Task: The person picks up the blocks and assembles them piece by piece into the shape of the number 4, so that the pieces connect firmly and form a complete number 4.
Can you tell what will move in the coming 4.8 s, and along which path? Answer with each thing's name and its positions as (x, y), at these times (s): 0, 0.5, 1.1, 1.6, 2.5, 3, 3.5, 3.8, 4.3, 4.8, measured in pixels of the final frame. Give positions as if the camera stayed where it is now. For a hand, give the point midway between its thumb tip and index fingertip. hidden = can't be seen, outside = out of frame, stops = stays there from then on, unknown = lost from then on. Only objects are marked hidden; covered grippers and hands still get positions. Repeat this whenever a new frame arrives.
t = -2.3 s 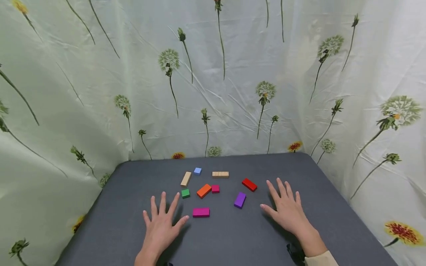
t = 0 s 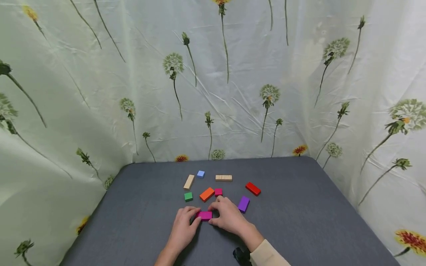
long magenta block: (205, 216) (206, 215) (210, 217) (217, 225) (224, 226) stops
left hand: (199, 215) (199, 217) (205, 220) (213, 226) (220, 230) stops
right hand: (206, 219) (207, 218) (211, 213) (213, 218) (222, 222) (221, 222) (227, 206) (235, 199) (238, 203) (239, 205)

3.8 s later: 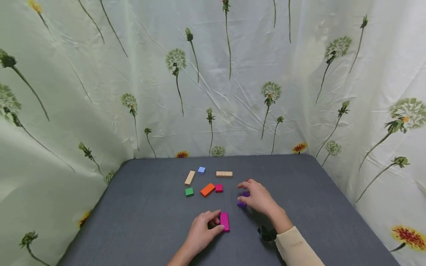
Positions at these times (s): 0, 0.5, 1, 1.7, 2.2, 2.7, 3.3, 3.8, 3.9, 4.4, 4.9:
purple block: (243, 199) (244, 198) (243, 198) (242, 199) (239, 197) (235, 197) (227, 199) (225, 202) stops
right hand: (236, 195) (239, 199) (239, 201) (238, 197) (235, 194) (230, 193) (223, 195) (221, 199) (220, 199) (220, 205) (220, 206)

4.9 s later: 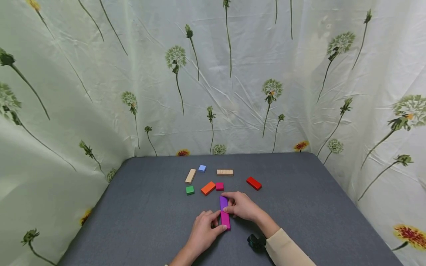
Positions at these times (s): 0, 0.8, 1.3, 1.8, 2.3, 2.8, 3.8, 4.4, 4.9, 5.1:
right hand: (220, 204) (220, 204) (220, 204) (222, 189) (218, 185) (217, 187) (219, 189) (220, 192) stops

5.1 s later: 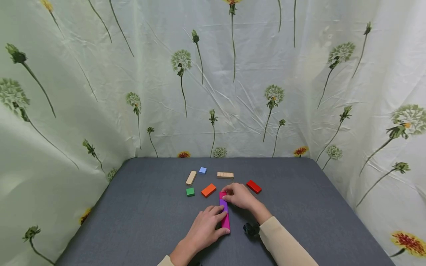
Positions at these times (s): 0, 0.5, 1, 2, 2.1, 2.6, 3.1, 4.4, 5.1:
right hand: (221, 197) (221, 196) (221, 196) (221, 196) (221, 195) (224, 190) (237, 185) (250, 186) (252, 188)

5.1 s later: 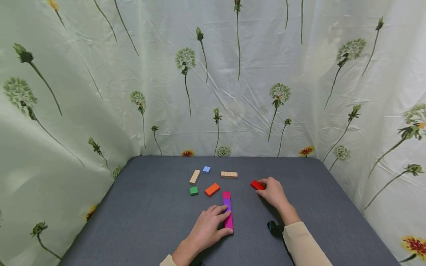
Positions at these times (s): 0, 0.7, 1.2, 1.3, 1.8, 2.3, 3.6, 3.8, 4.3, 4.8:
red block: (258, 185) (258, 186) (256, 186) (256, 187) (253, 187) (247, 188) (238, 195) stops
right hand: (256, 188) (257, 189) (255, 189) (254, 189) (251, 188) (246, 189) (237, 197) stops

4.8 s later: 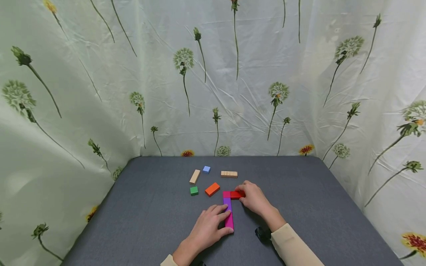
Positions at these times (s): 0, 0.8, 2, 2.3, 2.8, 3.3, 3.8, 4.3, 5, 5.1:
right hand: (236, 197) (235, 197) (238, 177) (235, 174) (232, 174) (232, 175) (232, 176) (233, 177) (233, 173) (233, 172)

